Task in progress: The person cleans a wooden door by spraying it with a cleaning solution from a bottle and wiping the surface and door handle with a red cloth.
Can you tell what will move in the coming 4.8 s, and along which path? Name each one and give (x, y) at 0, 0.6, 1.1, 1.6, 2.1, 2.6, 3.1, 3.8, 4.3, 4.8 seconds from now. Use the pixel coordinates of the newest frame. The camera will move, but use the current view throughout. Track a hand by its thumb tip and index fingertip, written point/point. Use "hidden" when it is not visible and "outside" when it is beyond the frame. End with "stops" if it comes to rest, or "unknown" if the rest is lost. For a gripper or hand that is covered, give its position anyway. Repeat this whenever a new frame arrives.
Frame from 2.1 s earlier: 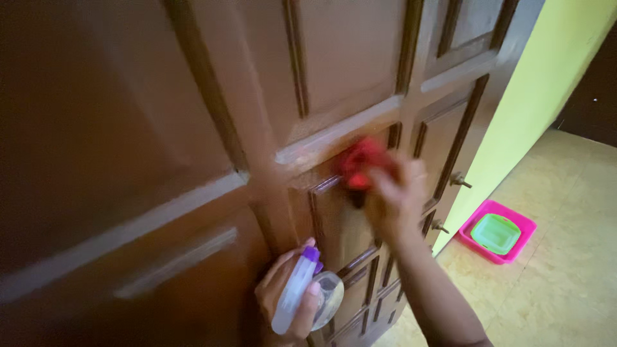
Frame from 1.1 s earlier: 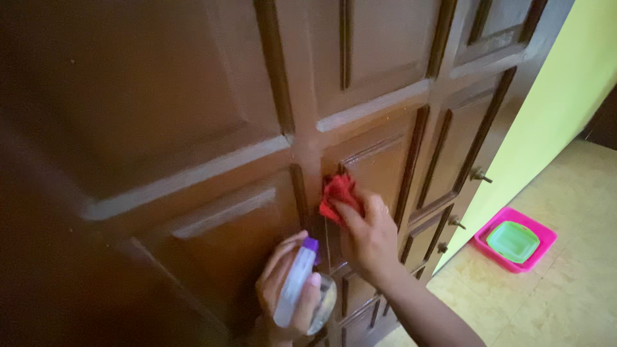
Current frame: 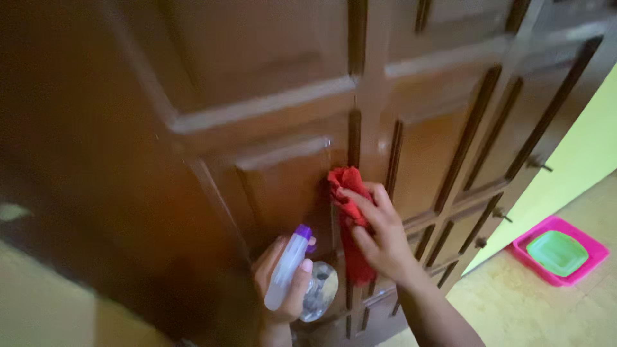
red cloth: (351, 207) (352, 248) (344, 211) (271, 158) (301, 146) (323, 147) (308, 162) (317, 171) (331, 137) (381, 105)
clear spray bottle with purple nozzle: (304, 277) (315, 305) (291, 300) (256, 285) (253, 281) (257, 282) (265, 274) (290, 286) (291, 295) (311, 279)
left hand: (306, 263)/(305, 240) (322, 288)/(323, 269) (295, 273)/(293, 260) (249, 254)/(245, 230) (246, 249)/(245, 230) (250, 251)/(248, 232) (252, 252)/(249, 232) (279, 263)/(271, 239) (283, 268)/(276, 244) (312, 251)/(302, 220)
right hand: (352, 228)/(344, 193) (353, 253)/(346, 231) (347, 232)/(335, 203) (290, 185)/(272, 163) (314, 174)/(295, 155) (330, 176)/(308, 155) (317, 195)/(301, 181) (332, 205)/(316, 181) (357, 160)/(335, 134) (381, 138)/(379, 103)

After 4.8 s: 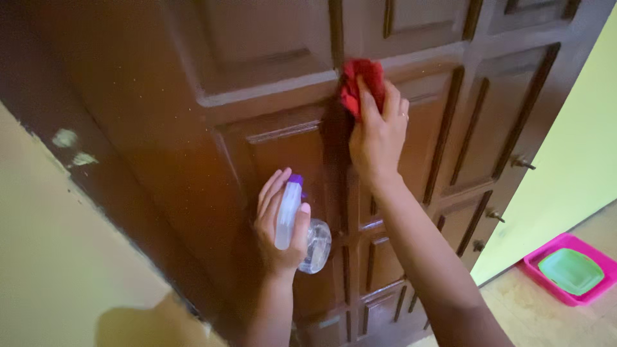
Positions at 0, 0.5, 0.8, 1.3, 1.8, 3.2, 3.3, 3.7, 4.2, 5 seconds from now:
red cloth: (362, 87) (364, 84) (404, 71) (437, 66) (448, 91) (443, 75) (441, 74) (362, 98) (306, 115) (388, 73)
clear spray bottle with purple nozzle: (303, 228) (329, 221) (345, 213) (345, 204) (373, 205) (360, 197) (358, 193) (325, 193) (300, 194) (292, 196)
left hand: (304, 205)/(296, 181) (327, 198)/(321, 169) (343, 191)/(340, 159) (345, 183)/(345, 150) (377, 186)/(381, 160) (366, 180)/(369, 152) (360, 178)/(365, 153) (323, 175)/(327, 152) (296, 173)/(300, 152) (292, 177)/(295, 154)
right hand: (364, 117)/(359, 85) (383, 109)/(375, 76) (413, 100)/(409, 63) (432, 91)/(437, 46) (459, 105)/(459, 83) (458, 89)/(453, 66) (451, 96)/(443, 73) (383, 120)/(373, 102) (336, 130)/(323, 111) (385, 102)/(375, 82)

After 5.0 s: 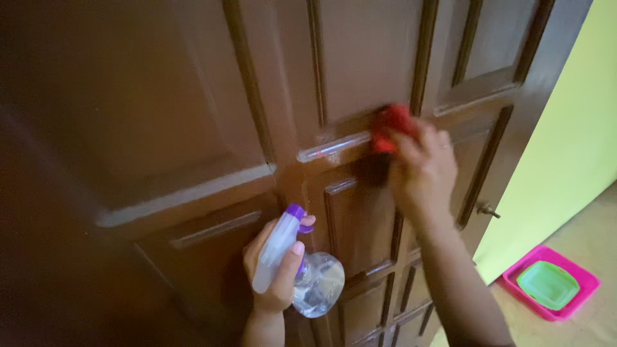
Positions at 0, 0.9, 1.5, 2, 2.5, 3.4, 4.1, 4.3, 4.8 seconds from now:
red cloth: (392, 127) (355, 145) (216, 192) (183, 195) (199, 192) (213, 190) (193, 192) (208, 184) (217, 175)
clear spray bottle with purple nozzle: (299, 267) (271, 272) (215, 305) (212, 293) (214, 290) (222, 292) (226, 290) (216, 294) (229, 288)
left hand: (298, 245)/(298, 217) (268, 250)/(260, 212) (220, 273)/(215, 238) (205, 258)/(199, 233) (206, 255)/(201, 234) (214, 256)/(213, 237) (215, 258)/(212, 237) (203, 265)/(203, 240) (220, 258)/(218, 235)
right hand: (390, 155)/(380, 136) (366, 174)/(356, 151) (242, 211)/(226, 194) (217, 216)/(199, 200) (228, 209)/(208, 191) (242, 204)/(215, 188) (220, 209)/(194, 186) (234, 201)/(208, 181) (241, 194)/(223, 177)

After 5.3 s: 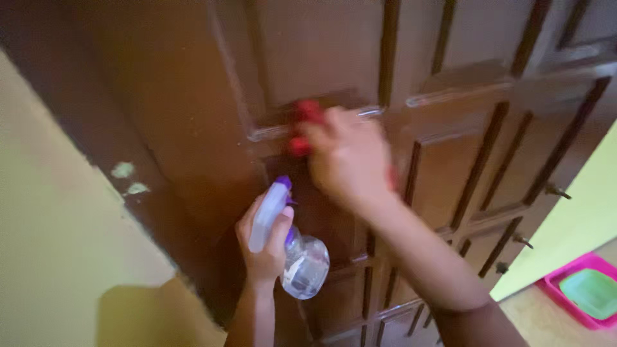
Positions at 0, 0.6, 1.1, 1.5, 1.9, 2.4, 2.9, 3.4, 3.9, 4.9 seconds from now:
red cloth: (307, 126) (438, 114) (442, 199) (444, 151) (444, 107) (470, 92) (453, 98) (500, 96) (513, 102) outside
clear spray bottle with purple nozzle: (290, 240) (318, 253) (384, 236) (385, 228) (372, 228) (364, 223) (378, 218) (403, 218) (421, 219) (425, 216)
left hand: (287, 209)/(283, 189) (324, 232)/(321, 206) (392, 219)/(394, 200) (392, 210)/(394, 194) (373, 207)/(371, 180) (364, 200)/(364, 176) (379, 193)/(381, 168) (409, 191)/(415, 169) (432, 195)/(435, 169) (428, 190)/(430, 167)
right hand: (329, 145)/(316, 126) (440, 140)/(434, 111) (449, 199)/(430, 165) (449, 168)/(436, 138) (432, 131)/(425, 103) (453, 122)/(445, 91) (458, 118)/(450, 90) (496, 114)/(495, 89) (511, 120)/(509, 94) (603, 86)/(595, 68)

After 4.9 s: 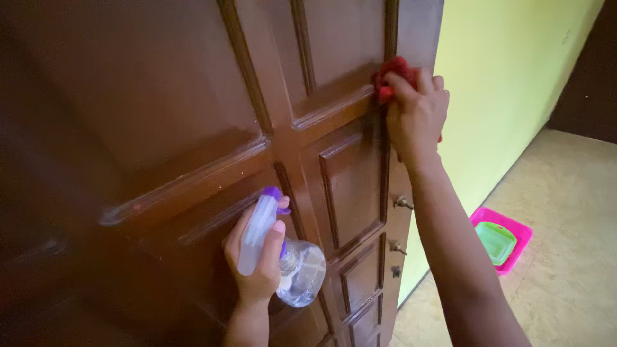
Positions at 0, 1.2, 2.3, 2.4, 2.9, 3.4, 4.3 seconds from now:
red cloth: (394, 80) (364, 106) (383, 105) (355, 128) (344, 172) (369, 241) (399, 257)
clear spray bottle with purple nozzle: (282, 251) (289, 251) (305, 255) (309, 258) (327, 275) (360, 302) (389, 314)
left hand: (278, 224)/(275, 200) (285, 224)/(280, 198) (298, 226)/(296, 206) (303, 230)/(301, 211) (319, 249)/(314, 235) (348, 275)/(357, 257) (387, 289)/(377, 245)
right hand: (389, 95)/(378, 83) (382, 118)/(366, 102) (382, 130)/(380, 101) (360, 143)/(365, 123) (346, 187)/(340, 167) (374, 231)/(364, 221) (409, 282)/(399, 261)

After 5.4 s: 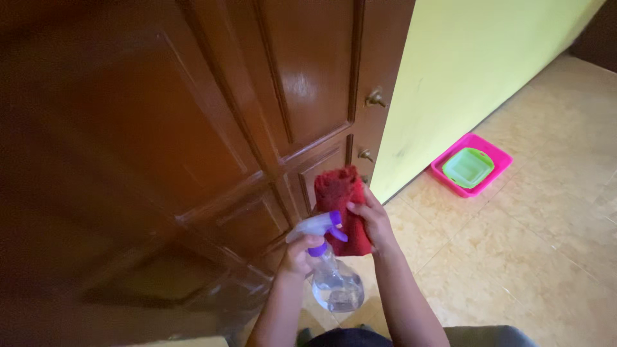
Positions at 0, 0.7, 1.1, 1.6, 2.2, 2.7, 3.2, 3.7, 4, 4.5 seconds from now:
red cloth: (342, 205) (306, 191) (265, 227) (222, 233) (210, 237) (131, 185) (182, 178) (182, 147) (210, 160) (218, 168)
clear spray bottle with purple nozzle: (327, 260) (334, 223) (324, 235) (295, 264) (295, 267) (299, 249) (310, 248) (310, 239) (300, 208) (287, 215)
left hand: (317, 238)/(337, 216) (345, 239)/(316, 186) (275, 230)/(269, 213) (227, 235)/(227, 218) (203, 236)/(198, 219) (164, 189)/(111, 200) (192, 188)/(193, 162) (200, 163)/(197, 134) (225, 169)/(226, 142) (234, 180)/(236, 153)
right hand: (350, 206)/(345, 180) (325, 236)/(329, 191) (315, 236)/(309, 199) (282, 271)/(271, 243) (287, 267)/(271, 246) (290, 246)/(281, 217) (304, 242)/(295, 217) (306, 230)/(300, 199) (295, 201)/(294, 168) (278, 207)/(276, 186)

